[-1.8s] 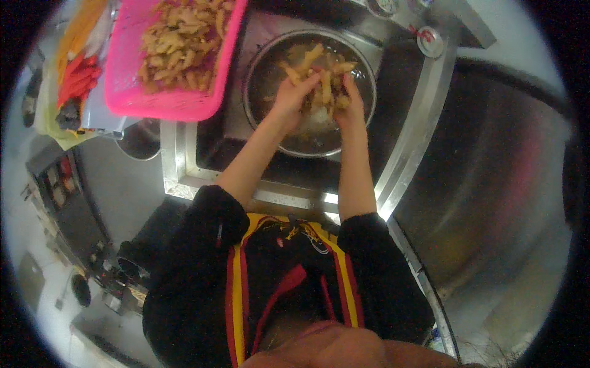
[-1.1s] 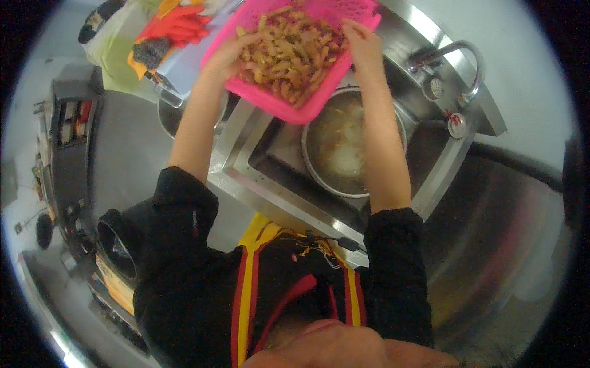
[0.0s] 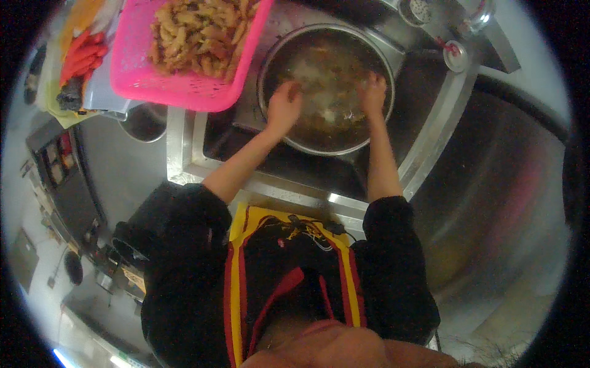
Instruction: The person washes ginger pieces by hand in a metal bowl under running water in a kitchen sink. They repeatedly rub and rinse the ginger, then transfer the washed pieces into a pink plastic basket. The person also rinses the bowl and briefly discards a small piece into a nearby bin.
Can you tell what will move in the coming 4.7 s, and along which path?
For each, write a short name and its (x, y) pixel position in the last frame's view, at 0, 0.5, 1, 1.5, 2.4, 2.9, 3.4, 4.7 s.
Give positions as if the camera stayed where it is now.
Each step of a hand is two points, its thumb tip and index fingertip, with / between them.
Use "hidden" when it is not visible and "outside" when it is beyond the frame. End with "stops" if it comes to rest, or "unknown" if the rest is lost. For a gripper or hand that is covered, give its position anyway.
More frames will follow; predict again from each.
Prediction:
handful of ginger pieces: hidden (322, 111) (307, 113) (311, 103) (263, 37) (186, 3) hidden hidden
left hand: (301, 92)/(301, 81) (311, 101)/(306, 88) (308, 96)/(308, 94) (312, 88)/(311, 82) (223, 35)/(234, 18) (182, 35)/(190, 38) (156, 24)/(159, 27) (310, 98)/(303, 88)
right hand: (356, 83)/(370, 71) (333, 102)/(339, 91) (315, 107)/(314, 102) (316, 88)/(316, 86) outside outside outside (316, 105)/(313, 104)

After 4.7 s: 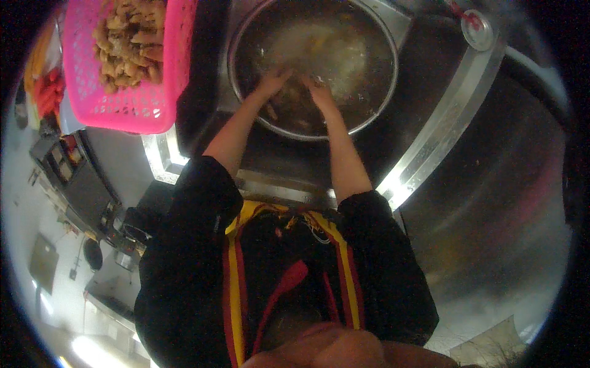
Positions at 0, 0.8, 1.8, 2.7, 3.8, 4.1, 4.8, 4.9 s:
handful of ginger pieces: (294, 90) (307, 84) hidden hidden hidden hidden hidden hidden
knobby ginger root: hidden hidden hidden hidden (201, 9) (223, 8) (374, 51) (379, 53)
left hand: (294, 70)/(287, 59) (296, 73)/(302, 58) outside unknown
right hand: (304, 76)/(302, 75) (333, 68)/(323, 59) unknown

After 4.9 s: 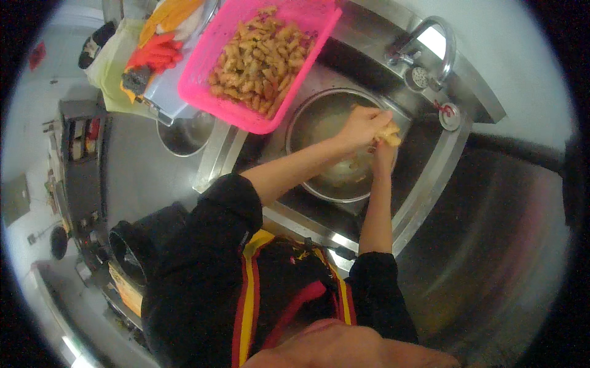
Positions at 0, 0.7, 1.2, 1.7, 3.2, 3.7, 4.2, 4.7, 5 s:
left hand: (388, 115)/(387, 123) (333, 133)/(335, 128) (324, 157)/(317, 157) (324, 149)/(327, 152) (213, 47)/(220, 43) (316, 144)/(319, 140) (327, 157)/(325, 158) (317, 135)/(322, 139) (319, 132)/(324, 137)
right hand: (380, 133)/(375, 133) (356, 139)/(358, 128) (340, 158)/(345, 155) (339, 151)/(337, 152) (284, 16)/(281, 26) (351, 127)/(360, 123) (339, 159)/(343, 152) (353, 156)/(352, 153) (348, 157)/(349, 156)

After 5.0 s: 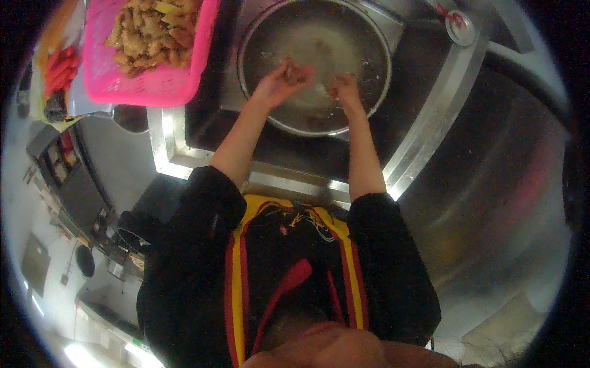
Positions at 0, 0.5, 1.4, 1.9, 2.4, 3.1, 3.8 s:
left hand: (286, 60)/(292, 64) (301, 69)/(308, 68) (116, 5)/(117, 4) (228, 57)/(230, 41) (279, 61)/(279, 57) (296, 19)/(297, 19) (273, 61)/(279, 62)
right hand: (332, 78)/(333, 77) (327, 77)/(332, 82) (351, 47)/(358, 41) (288, 54)/(297, 42) (286, 99)/(289, 91) (350, 45)/(347, 42) (358, 41)/(350, 48)

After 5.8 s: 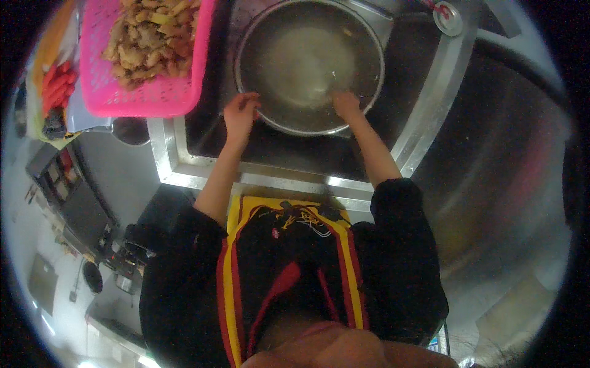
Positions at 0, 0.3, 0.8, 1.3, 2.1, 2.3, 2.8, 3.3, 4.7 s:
small ginger scraps: hidden (349, 58) (332, 58) (316, 59) (314, 87) (314, 97) (144, 267) hidden hidden
left hand: (251, 101)/(257, 95) (255, 110)/(261, 105) (257, 119)/(263, 114) (250, 129)/(257, 121) (187, 193)/(191, 183) (173, 236)/(171, 227) (230, 261)/(224, 259) (246, 262)/(244, 259) (204, 242)/(200, 239)
right hand: (336, 97)/(338, 95) (351, 41)/(345, 47) (349, 42)/(359, 41) (315, 54)/(318, 56) (341, 81)/(344, 81) (302, 83)/(304, 90) (138, 268)/(140, 267) (141, 279)/(141, 273) (135, 196)/(141, 188)

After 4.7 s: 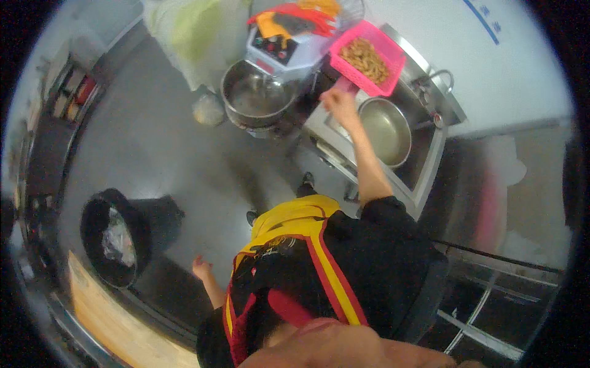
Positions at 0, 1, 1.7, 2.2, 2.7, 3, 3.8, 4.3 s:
round metal bowl: (383, 132) (383, 132) (383, 132) (383, 132) (383, 132) (383, 132) (371, 136) (382, 129)
short ginger chunk: hidden hidden (363, 96) (358, 105) (356, 106) (370, 79) hidden hidden
left hand: (204, 261)/(200, 255) (268, 231)/(268, 229) (365, 93)/(364, 102) (360, 95)/(367, 110) (363, 105)/(363, 110) (374, 84)/(371, 79) (338, 97)/(336, 90) (299, 125)/(299, 119)
right hand: (324, 94)/(325, 98) (377, 67)/(375, 69) (363, 93)/(360, 98) (352, 98)/(351, 105) (358, 107)/(355, 105) (388, 137)/(384, 139) (381, 166)/(381, 167) (398, 149)/(398, 152)

